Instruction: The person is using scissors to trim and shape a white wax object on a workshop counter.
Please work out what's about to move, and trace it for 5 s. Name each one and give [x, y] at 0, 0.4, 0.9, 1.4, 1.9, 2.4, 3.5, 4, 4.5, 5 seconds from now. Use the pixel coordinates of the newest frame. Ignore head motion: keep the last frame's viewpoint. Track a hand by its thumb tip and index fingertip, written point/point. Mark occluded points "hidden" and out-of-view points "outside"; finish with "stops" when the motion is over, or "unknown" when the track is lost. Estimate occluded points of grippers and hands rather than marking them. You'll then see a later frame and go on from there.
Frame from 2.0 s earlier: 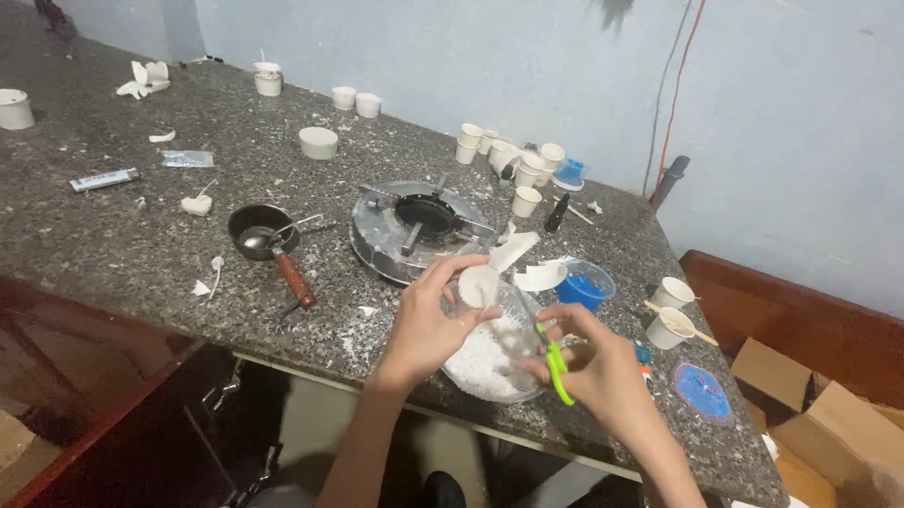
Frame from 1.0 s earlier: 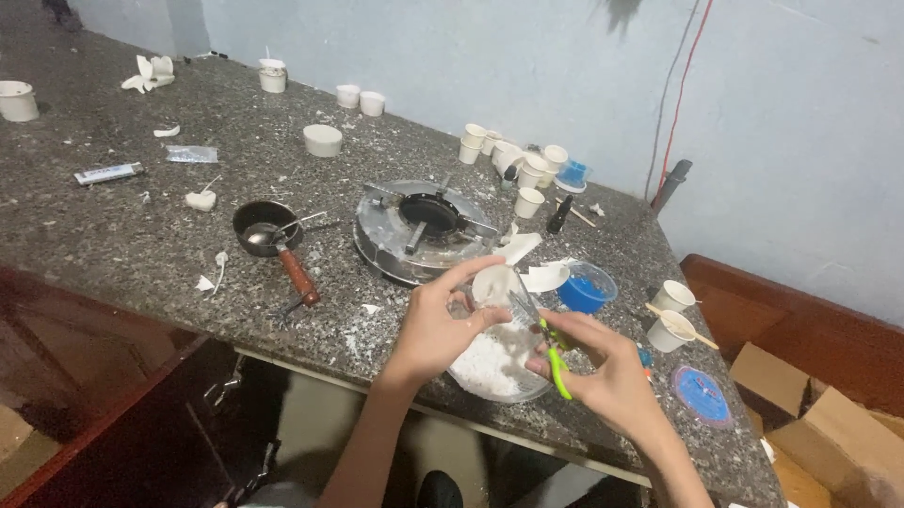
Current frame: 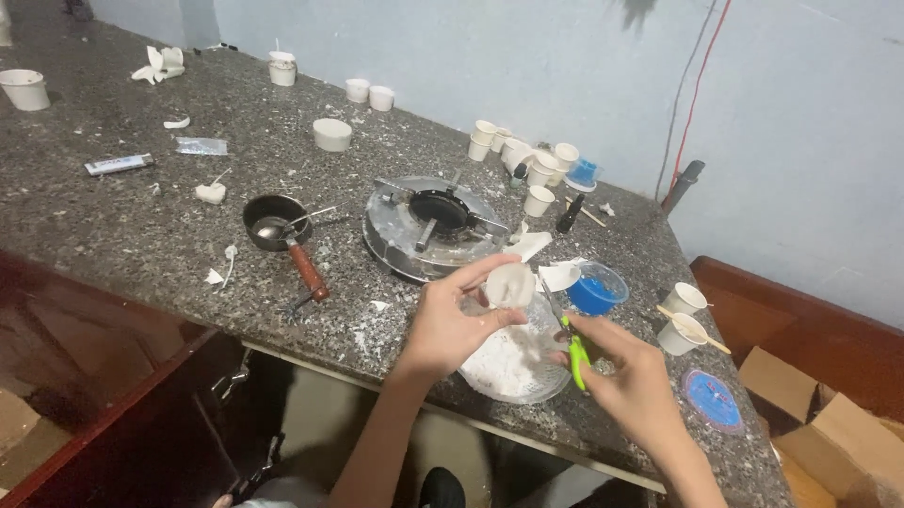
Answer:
round white wax candle: [510, 286] [507, 286] [515, 298] [522, 305] [524, 296] [519, 295] [518, 288] [519, 294] [516, 289] [503, 281]
green-handled scissors: [569, 334] [554, 336] [553, 343] [572, 337] [583, 360] [565, 370] [554, 378] [548, 378] [551, 382] [537, 389]
left hand: [526, 319]/[520, 261] [525, 321]/[522, 260] [526, 333]/[533, 274] [541, 340]/[539, 277] [535, 337]/[530, 269] [537, 341]/[521, 274] [526, 323]/[518, 266] [522, 327]/[521, 270] [520, 326]/[514, 268] [515, 312]/[500, 264]
right hand: [565, 361]/[561, 316] [557, 365]/[557, 315] [563, 370]/[550, 317] [591, 369]/[562, 310] [571, 387]/[571, 324] [554, 406]/[549, 342] [549, 415]/[547, 360] [545, 416]/[540, 364] [546, 422]/[543, 373] [537, 417]/[518, 382]

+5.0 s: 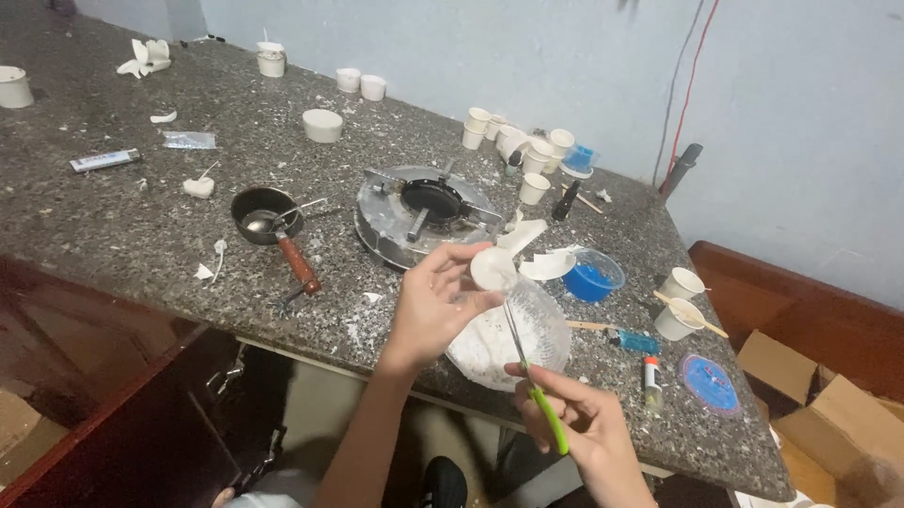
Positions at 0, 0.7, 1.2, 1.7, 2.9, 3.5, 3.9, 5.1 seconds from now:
green-handled scissors: [530, 378] [529, 368] [525, 372] [523, 367] [530, 374] [520, 355] [521, 386] [521, 359]
left hand: [506, 302]/[490, 253] [509, 306]/[504, 246] [502, 302]/[496, 243] [497, 301]/[492, 243] [488, 298]/[489, 240] [495, 299]/[493, 240] [482, 302]/[482, 241] [492, 302]/[493, 243]
right hand: [529, 407]/[511, 371] [525, 400]/[522, 359] [518, 399]/[501, 378] [515, 390]/[498, 369] [520, 393]/[501, 380] [505, 383]/[499, 359] [506, 411]/[495, 388] [504, 386]/[501, 365]

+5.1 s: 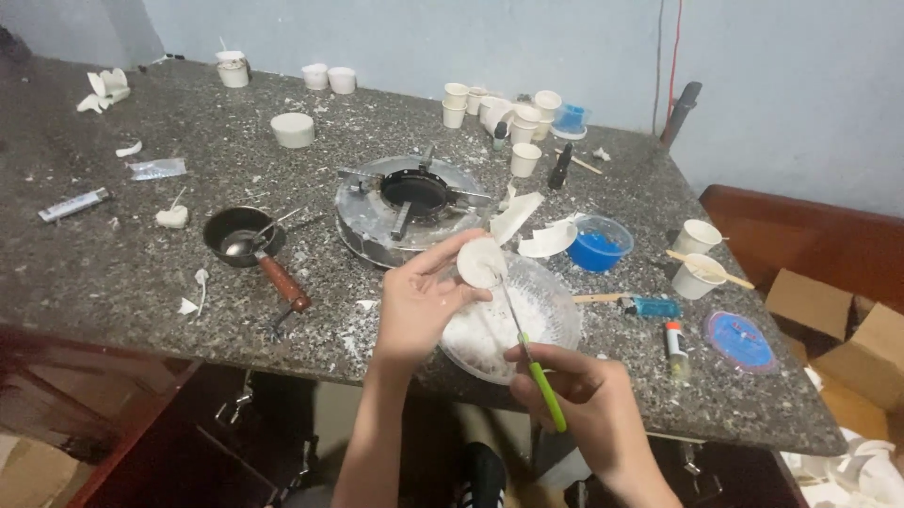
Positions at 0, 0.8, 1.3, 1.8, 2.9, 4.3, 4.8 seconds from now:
round white wax candle: [480, 262] [502, 270] [486, 266] [480, 255] [504, 261] [486, 252] [476, 248]
green-handled scissors: [528, 350] [543, 369] [533, 368] [567, 363] [590, 338] [550, 369] [526, 362]
left hand: [487, 296]/[479, 232] [502, 303]/[497, 239] [491, 300]/[486, 232] [481, 292]/[477, 218] [497, 293]/[505, 225] [464, 251]/[497, 221] [447, 244]/[484, 220]
right hand: [514, 382]/[508, 359] [524, 407]/[516, 378] [512, 397]/[505, 374] [553, 384]/[543, 353] [554, 361]/[556, 327] [509, 404]/[518, 364] [506, 397]/[513, 352]

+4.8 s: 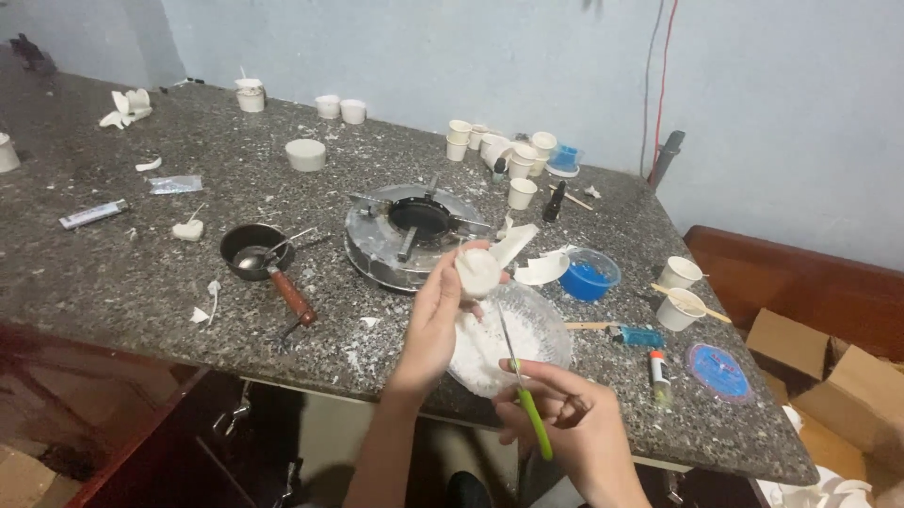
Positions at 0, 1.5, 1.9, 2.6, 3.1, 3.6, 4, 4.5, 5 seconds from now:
green-handled scissors: [520, 380] [502, 375] [507, 371] [507, 370] [505, 382] [508, 372] [505, 371] [500, 374] [504, 397]
right hand: [501, 413]/[508, 370] [490, 409]/[492, 368] [496, 393]/[483, 368] [496, 385]/[485, 364] [491, 415]/[488, 385] [497, 392]/[480, 383] [495, 392]/[477, 381] [490, 405]/[479, 379] [487, 430]/[481, 408]

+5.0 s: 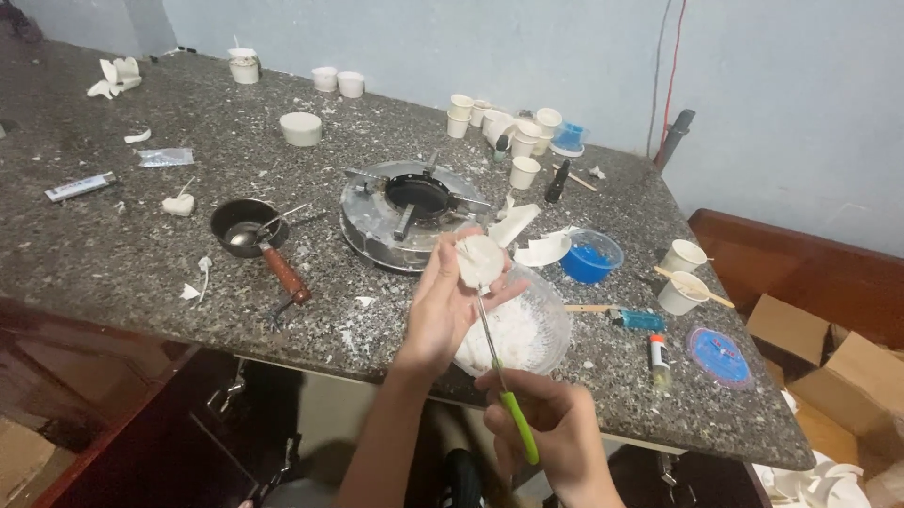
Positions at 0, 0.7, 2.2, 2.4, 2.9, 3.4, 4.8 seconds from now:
round white wax candle: [479, 261] [490, 267] [512, 261] [514, 261] [508, 266] [501, 288] [531, 259]
green-handled scissors: [501, 378] [507, 369] [549, 285] [552, 285] [557, 277] [542, 290] [570, 266]
left hand: [447, 246]/[481, 234] [457, 247]/[490, 243] [489, 265]/[507, 239] [499, 274]/[506, 230] [489, 270]/[502, 241] [486, 254]/[503, 252] [492, 283]/[481, 229]
right hand: [484, 411]/[478, 389] [488, 394]/[479, 370] [501, 297]/[544, 251] [504, 302]/[544, 251] [515, 290]/[523, 256] [509, 305]/[524, 284] [543, 255]/[543, 259]

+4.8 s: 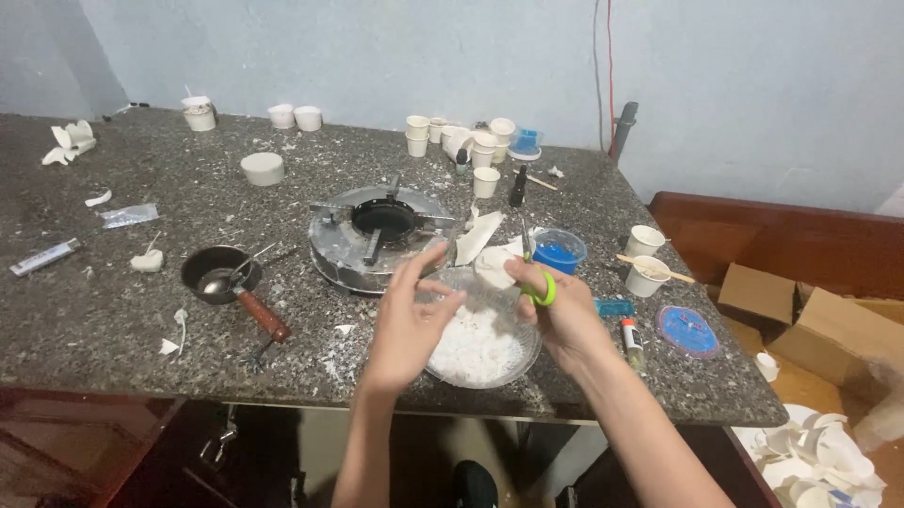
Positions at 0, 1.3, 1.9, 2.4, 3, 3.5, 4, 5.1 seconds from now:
round white wax candle: [496, 267] [481, 273] [489, 279] [494, 282] [492, 282] [479, 286] [459, 266] [470, 273]
green-handled scissors: [533, 268] [528, 275] [529, 285] [533, 290] [539, 291] [527, 293] [525, 354] [510, 359]
left hand: [460, 295]/[444, 246] [467, 282]/[472, 277] [475, 285]/[483, 268] [475, 289]/[500, 270] [468, 282]/[486, 258] [473, 289]/[483, 274] [454, 276]/[449, 232] [471, 285]/[470, 242]
right hand: [505, 262]/[508, 265] [494, 278]/[504, 270] [503, 290]/[499, 286] [509, 290]/[500, 291] [505, 293]/[509, 283] [489, 300]/[503, 284] [492, 362]/[491, 339] [475, 373]/[477, 352]

